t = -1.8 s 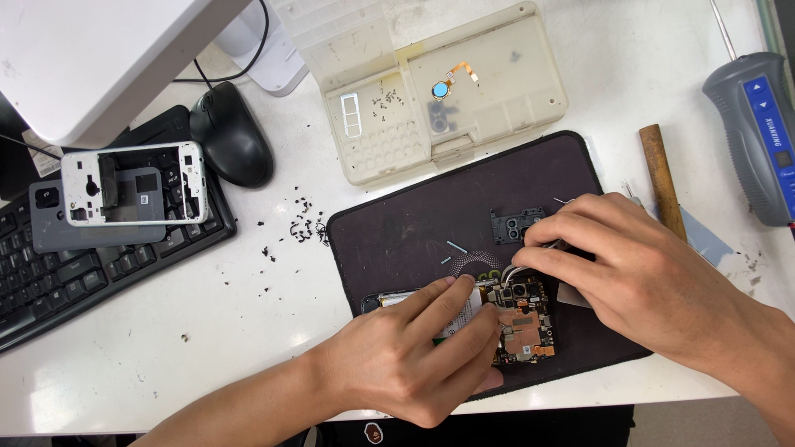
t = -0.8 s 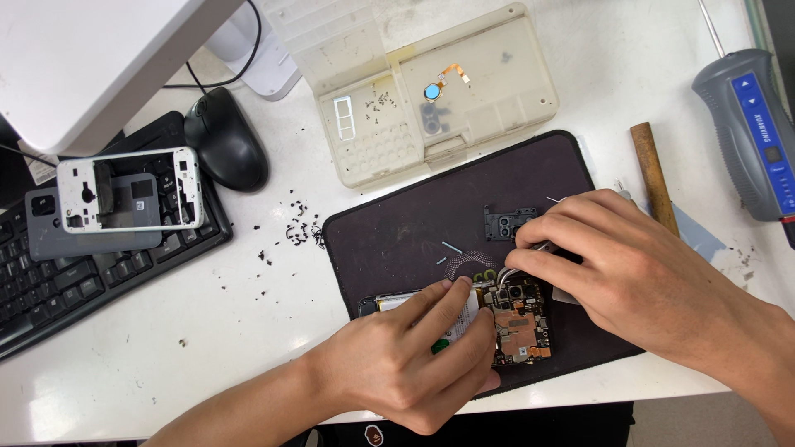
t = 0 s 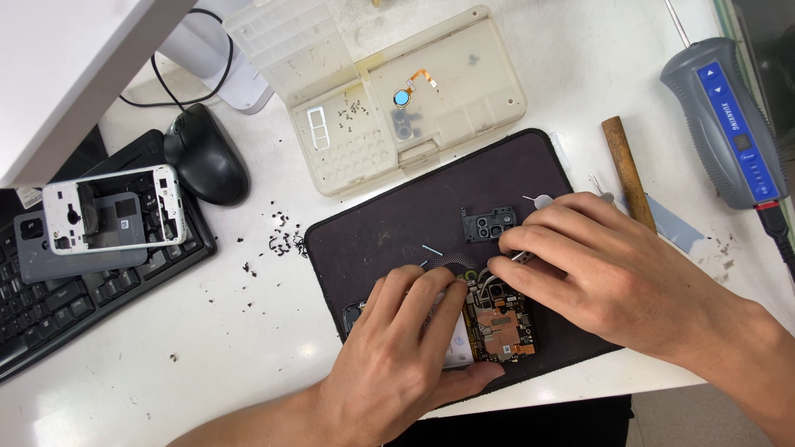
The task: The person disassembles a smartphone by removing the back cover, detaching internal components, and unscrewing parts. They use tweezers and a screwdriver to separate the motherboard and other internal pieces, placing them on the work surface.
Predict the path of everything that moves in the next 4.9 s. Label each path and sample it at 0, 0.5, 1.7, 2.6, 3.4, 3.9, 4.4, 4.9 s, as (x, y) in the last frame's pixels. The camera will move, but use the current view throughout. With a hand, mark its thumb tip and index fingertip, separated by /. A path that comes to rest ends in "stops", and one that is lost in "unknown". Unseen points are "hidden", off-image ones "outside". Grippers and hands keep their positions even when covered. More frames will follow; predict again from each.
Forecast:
curved metal tweezers: (520, 257) (520, 256) (588, 371) (572, 365) (582, 365) (586, 369) (552, 371) (540, 356)
left hand: (497, 376)/(458, 286) (493, 375)/(464, 286) (489, 380)/(471, 282) (488, 379)/(471, 285) (486, 375)/(468, 290) (495, 368)/(471, 297) (496, 366)/(474, 295) (482, 388)/(471, 283)
right hand: (531, 282)/(502, 270) (532, 281)/(501, 269) (592, 390)/(571, 361) (581, 382)/(564, 345) (586, 382)/(560, 345) (581, 385)/(565, 347) (527, 366)/(543, 327) (486, 361)/(544, 334)

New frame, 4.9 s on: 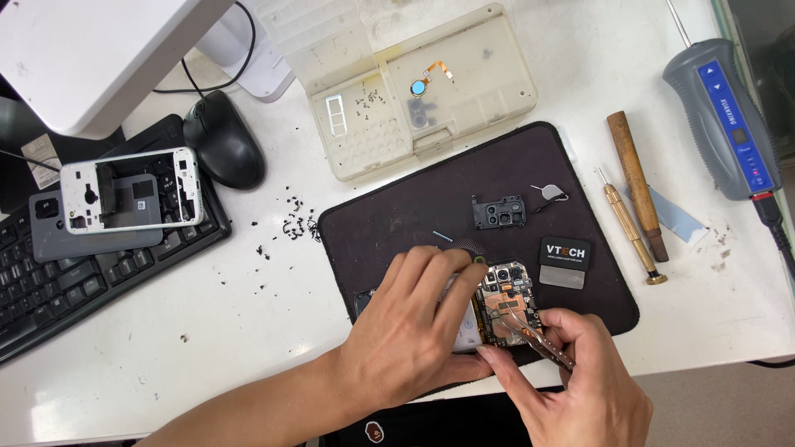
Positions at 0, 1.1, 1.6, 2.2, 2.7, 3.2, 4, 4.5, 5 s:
curved metal tweezers: (542, 344) (576, 320) (594, 45) (560, 36) (620, 176) (602, 273) (649, 262) (657, 260) (605, 326)
phone motherboard with copper foil: (511, 303) (516, 300) (511, 64) (499, 49) stops
phone chassis with battery: (461, 319) (463, 319) (457, 315) (462, 308) (464, 301) (467, 305) (481, 352) (482, 350) (461, 299)
black VTECH pry blade: (564, 262) (564, 262) (564, 262) (564, 262) (564, 262) (579, 260) (626, 244) (626, 239) (627, 235)
gold precision screwdriver: (631, 230) (631, 230) (631, 230) (631, 230) (631, 230) (631, 230) (650, 222) (648, 218) (680, 233)
brown wooden stick tool: (637, 186) (637, 186) (637, 186) (637, 186) (637, 186) (637, 186) (668, 188) (662, 186) (664, 215)
left hand: (487, 370)/(478, 266) (494, 366)/(458, 258) (482, 350)/(451, 242) (480, 348)/(441, 258) (485, 340)/(438, 251) (493, 346)/(431, 255) (486, 356)/(472, 427) (499, 358)/(484, 373) (461, 300)/(446, 268)
right hand: (489, 349)/(545, 324) (551, 327)/(566, 284) (550, 71)/(571, 45) (521, 46)/(546, 35) (586, 193)/(588, 166) (573, 294)/(599, 233) (617, 263)/(653, 220) (624, 260)/(653, 212) (559, 304)/(570, 265)

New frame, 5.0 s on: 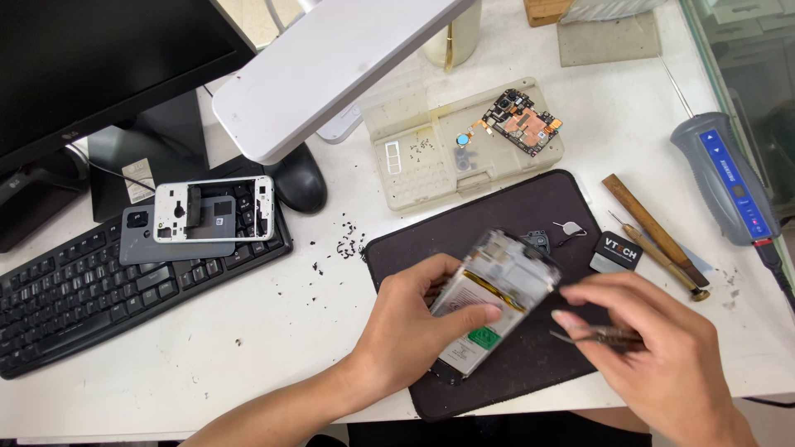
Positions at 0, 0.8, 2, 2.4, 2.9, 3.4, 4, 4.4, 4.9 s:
curved metal tweezers: (606, 337) (545, 261) (607, 277) (542, 240) (503, 276) (505, 176) (484, 292) (503, 175) (680, 184)
phone chassis with battery: (486, 310) (485, 296) (464, 310) (448, 323) (391, 345) (412, 350) (402, 354) (445, 321) (474, 305)
black camera cover bracket: (534, 241) (534, 241) (534, 241) (520, 227) (532, 212) stops
long light-blue button strip: hidden hidden hidden hidden (469, 263) (479, 215) (493, 149) stops
short light-blue button strip: (459, 272) (459, 272) (459, 272) (459, 272) (459, 272) (459, 272) (460, 209) (462, 163) hidden
black bottom speaker cover: (447, 371) (472, 371) (460, 396) (460, 404) (406, 426) (420, 431) (413, 436) (455, 396) (481, 379)
left hand: (487, 309)/(472, 285) (474, 276)/(470, 279) (450, 273)/(459, 277) (431, 292)/(438, 288) (368, 314)/(383, 299) (392, 322)/(407, 303) (382, 325)/(396, 305) (435, 290)/(431, 296) (474, 285)/(420, 291)
right hand: (567, 319)/(574, 285) (501, 275)/(508, 283) (568, 278)/(566, 241) (532, 257)/(535, 217) (493, 281)/(488, 264) (500, 188)/(497, 175) (474, 288)/(476, 276) (490, 172)/(488, 162) (659, 188)/(679, 170)

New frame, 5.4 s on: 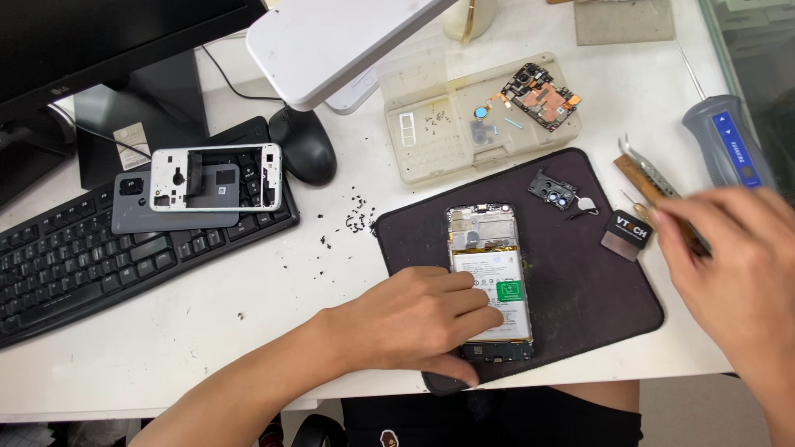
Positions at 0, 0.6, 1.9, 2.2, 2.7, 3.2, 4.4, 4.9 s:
curved metal tweezers: (658, 183) (642, 178) stops
gold precision screwdriver: (646, 214) (659, 324) (552, 350) hidden hidden hidden (635, 272) (629, 314)
left hand: (467, 387)/(483, 317) (478, 376)/(490, 322) (483, 366)/(489, 329) (483, 361)/(481, 337) (476, 349)/(474, 335) (508, 368)/(506, 330) (399, 135)/(394, 129) (491, 359)/(493, 332)
right hand: (661, 214)/(671, 202) (672, 334)/(669, 312) (561, 393)/(546, 360) (564, 388)/(551, 350) (557, 387)/(540, 336) (560, 386)/(540, 332) (628, 273)/(669, 224) (607, 327)/(633, 269)

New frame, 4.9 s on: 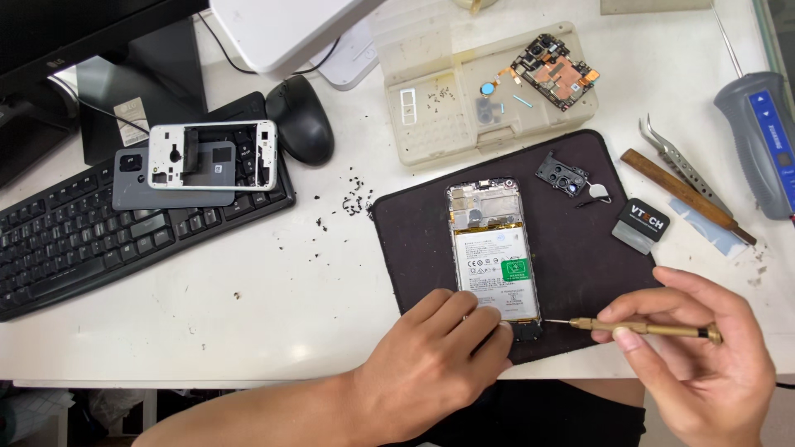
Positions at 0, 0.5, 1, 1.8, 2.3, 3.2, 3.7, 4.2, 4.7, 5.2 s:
gold precision screwdriver: (646, 329) (621, 328) (623, 326) (626, 325) (612, 321) stops
left hand: (496, 359)/(498, 330) (518, 356)/(512, 325) (514, 348)/(510, 328) (512, 341)/(510, 329) (517, 353)/(520, 314) (495, 352)/(491, 321) (506, 351)/(502, 315) (509, 346)/(506, 317) (506, 344)/(505, 314) (500, 342)/(505, 316)
right hand: (626, 328)/(659, 266) (608, 329)/(633, 267) (610, 325)/(635, 264) (612, 325)/(636, 265) (600, 324)/(612, 266) (606, 323)/(622, 264) stops

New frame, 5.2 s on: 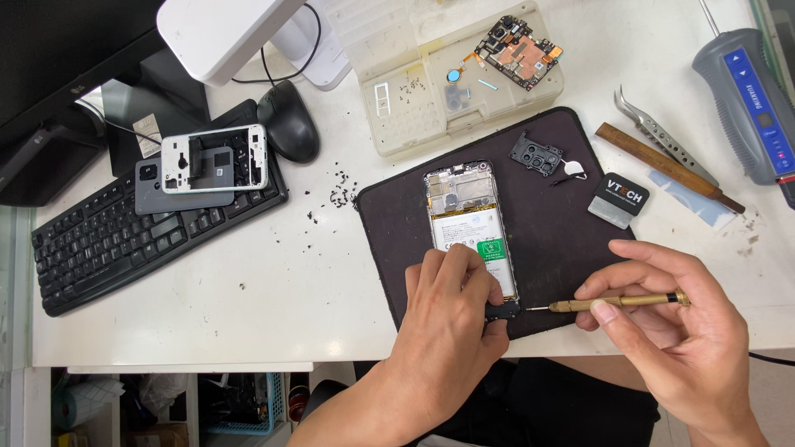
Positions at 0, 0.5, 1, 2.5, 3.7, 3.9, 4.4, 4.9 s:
gold precision screwdriver: (614, 302) (613, 303) (603, 297) (545, 342) (543, 345) (546, 340) (559, 330) (565, 321)
black bottom speaker cover: (501, 310) (501, 310) (501, 310) (501, 310) (504, 318) (506, 322) (384, 273) (392, 266)
left hand: (492, 328)/(494, 302) (495, 331)/(494, 306) (503, 328)/(498, 312) (504, 332)/(494, 309) (503, 337)/(495, 312) (501, 335)/(496, 320) (400, 277)/(390, 265) (476, 329)/(475, 293)
right hand: (604, 302)/(616, 245) (601, 305)/(613, 246) (593, 300)/(600, 240) (556, 335)/(544, 307) (552, 331)/(546, 313) (544, 341)/(546, 318) (551, 324)/(534, 298) (560, 330)/(532, 298)

